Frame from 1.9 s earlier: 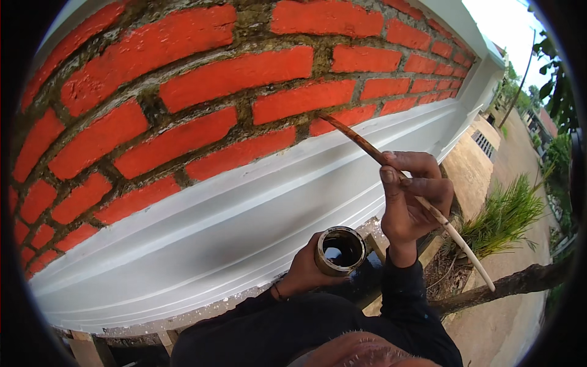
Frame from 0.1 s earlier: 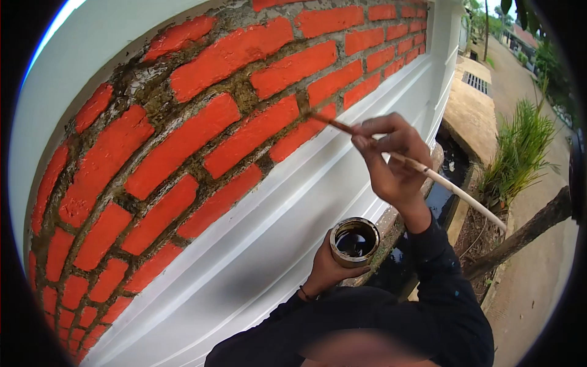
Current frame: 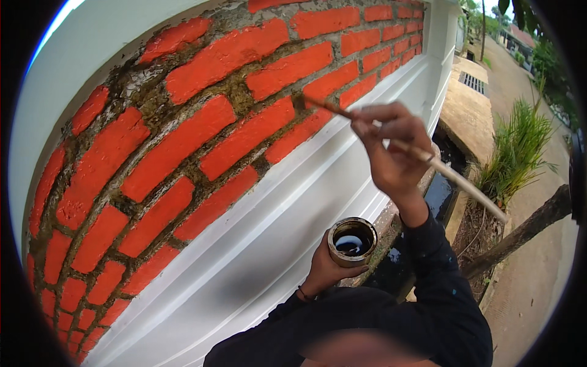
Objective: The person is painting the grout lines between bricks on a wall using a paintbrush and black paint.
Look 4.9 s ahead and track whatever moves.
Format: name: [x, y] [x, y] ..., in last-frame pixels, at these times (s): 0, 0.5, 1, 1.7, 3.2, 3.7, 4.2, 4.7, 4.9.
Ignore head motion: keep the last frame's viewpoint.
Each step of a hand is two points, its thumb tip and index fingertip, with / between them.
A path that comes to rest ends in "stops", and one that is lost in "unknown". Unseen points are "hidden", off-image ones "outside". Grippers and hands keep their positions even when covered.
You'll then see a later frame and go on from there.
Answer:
long wooden paintbrush: [396, 143] [408, 140] [389, 136] [513, 225] [471, 154] [457, 166] [424, 158] [427, 63] [423, 38]
open can of black paint: [352, 243] [354, 245] [353, 245] [374, 238] [410, 188] [401, 184] [388, 181] [398, 192] [395, 195]
left hand: [366, 268]/[346, 228] [368, 271]/[349, 229] [367, 271]/[347, 228] [391, 258]/[377, 231] [421, 209]/[397, 170] [417, 206]/[391, 168] [407, 203]/[372, 167] [412, 213]/[386, 177] [410, 215]/[384, 179]
right hand: [354, 123]/[374, 131] [363, 122]/[383, 133] [343, 118]/[364, 128] [513, 223]/[522, 228] [454, 164]/[466, 160] [461, 160]/[468, 160] [428, 155]/[424, 153] [433, 62]/[452, 66] [426, 40]/[447, 45]

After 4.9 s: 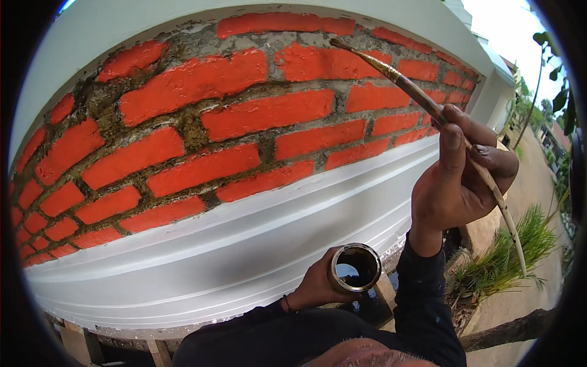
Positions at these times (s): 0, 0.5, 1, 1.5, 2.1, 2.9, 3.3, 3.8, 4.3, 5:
long wooden paintbrush: [449, 128] [441, 125] [450, 124] [439, 122] [442, 137] [457, 133] [462, 121] [466, 124] [464, 123] [362, 146]
left hand: [359, 296]/[352, 249] [352, 297]/[344, 252] [352, 298]/[342, 252] stops
right hand: [453, 131]/[478, 148] [426, 112]/[459, 131] [429, 109]/[463, 126] [418, 108]/[455, 128] [424, 124]/[457, 146] [440, 107]/[461, 123] [443, 97]/[467, 110] [451, 101]/[469, 116] [442, 100]/[469, 117] [311, 118]/[350, 145]

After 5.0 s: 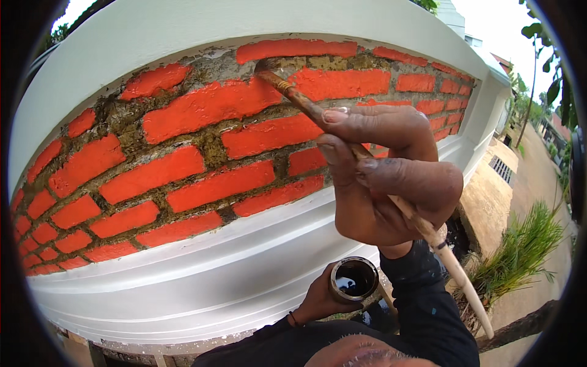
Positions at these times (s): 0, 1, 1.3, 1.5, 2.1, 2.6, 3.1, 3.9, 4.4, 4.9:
long wooden paintbrush: [367, 159] [376, 164] [389, 170] [394, 173] [371, 152] [405, 131] [345, 146] [421, 258] [428, 251] [400, 256]
open can of black paint: [354, 280] [352, 280] [352, 282] [349, 282] [349, 281] [347, 280] [346, 279] [352, 279] [351, 273] [348, 267]
left hand: [361, 305]/[348, 262] [359, 304]/[346, 264] [358, 305]/[344, 265] [357, 307]/[344, 265] [357, 306]/[343, 265] [356, 305]/[340, 264] [355, 304]/[336, 263] [360, 305]/[345, 257] [360, 301]/[343, 253] [361, 296]/[337, 248]
right hand: [322, 137]/[357, 159] [343, 153]/[382, 164] [350, 155]/[391, 174] [374, 168]/[411, 188] [331, 124]/[366, 137] [386, 114]/[419, 129] [307, 139]/[352, 151] [389, 267]/[403, 264] [416, 251]/[434, 246] [406, 254]/[402, 251]

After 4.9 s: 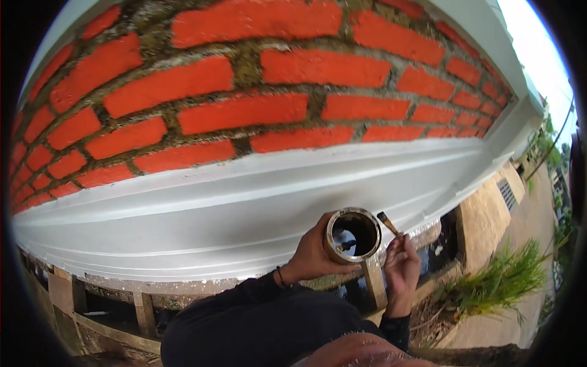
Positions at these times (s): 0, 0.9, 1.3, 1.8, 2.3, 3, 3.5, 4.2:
long wooden paintbrush: [401, 239] [418, 88] [410, 92] [424, 104] [407, 111] [384, 109] [428, 112] [405, 117]
left hand: [357, 269]/[345, 213] [355, 275]/[345, 223] stops
right hand: [408, 239]/[405, 235] [374, 71]/[436, 98] [367, 79]/[427, 110] [379, 90]/[433, 128] [348, 95]/[416, 123] [346, 90]/[399, 120] [374, 101]/[437, 144] [355, 99]/[406, 127]

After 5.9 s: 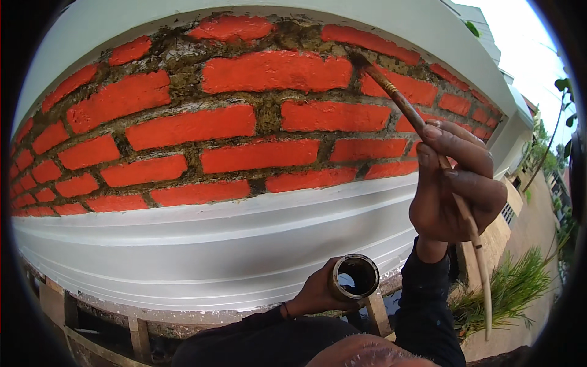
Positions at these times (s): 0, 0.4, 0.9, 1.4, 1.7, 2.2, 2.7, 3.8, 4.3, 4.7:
long wooden paintbrush: [443, 162] [416, 204] [412, 197] [427, 205] [410, 218] [413, 207] [452, 196] [442, 196] [475, 179] [480, 170]
right hand: [420, 150]/[456, 171] [394, 189]/[428, 209] [378, 170]/[410, 193] [406, 189]/[431, 212] [378, 201]/[415, 229] [376, 189]/[411, 213] [436, 176]/[456, 194] [428, 179]/[449, 194] [463, 155]/[476, 169] [464, 147]/[478, 160]

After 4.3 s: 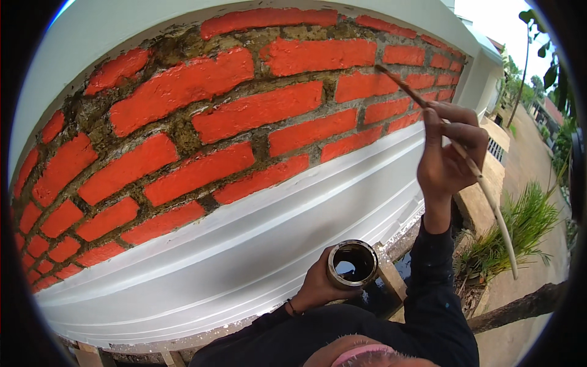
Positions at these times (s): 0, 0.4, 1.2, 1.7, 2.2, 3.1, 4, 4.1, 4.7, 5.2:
long wooden paintbrush: [447, 133] [449, 121] [418, 161] [407, 170] [401, 193] [394, 168] [427, 161] [422, 166] [415, 172] [431, 168]
right hand: [425, 109]/[444, 121] [423, 99]/[444, 110] [394, 137]/[421, 153] [384, 151]/[413, 170] [375, 178]/[406, 188] [360, 153]/[394, 161] [402, 140]/[425, 149] [399, 146]/[423, 156] [384, 152]/[409, 164] [406, 139]/[424, 151]

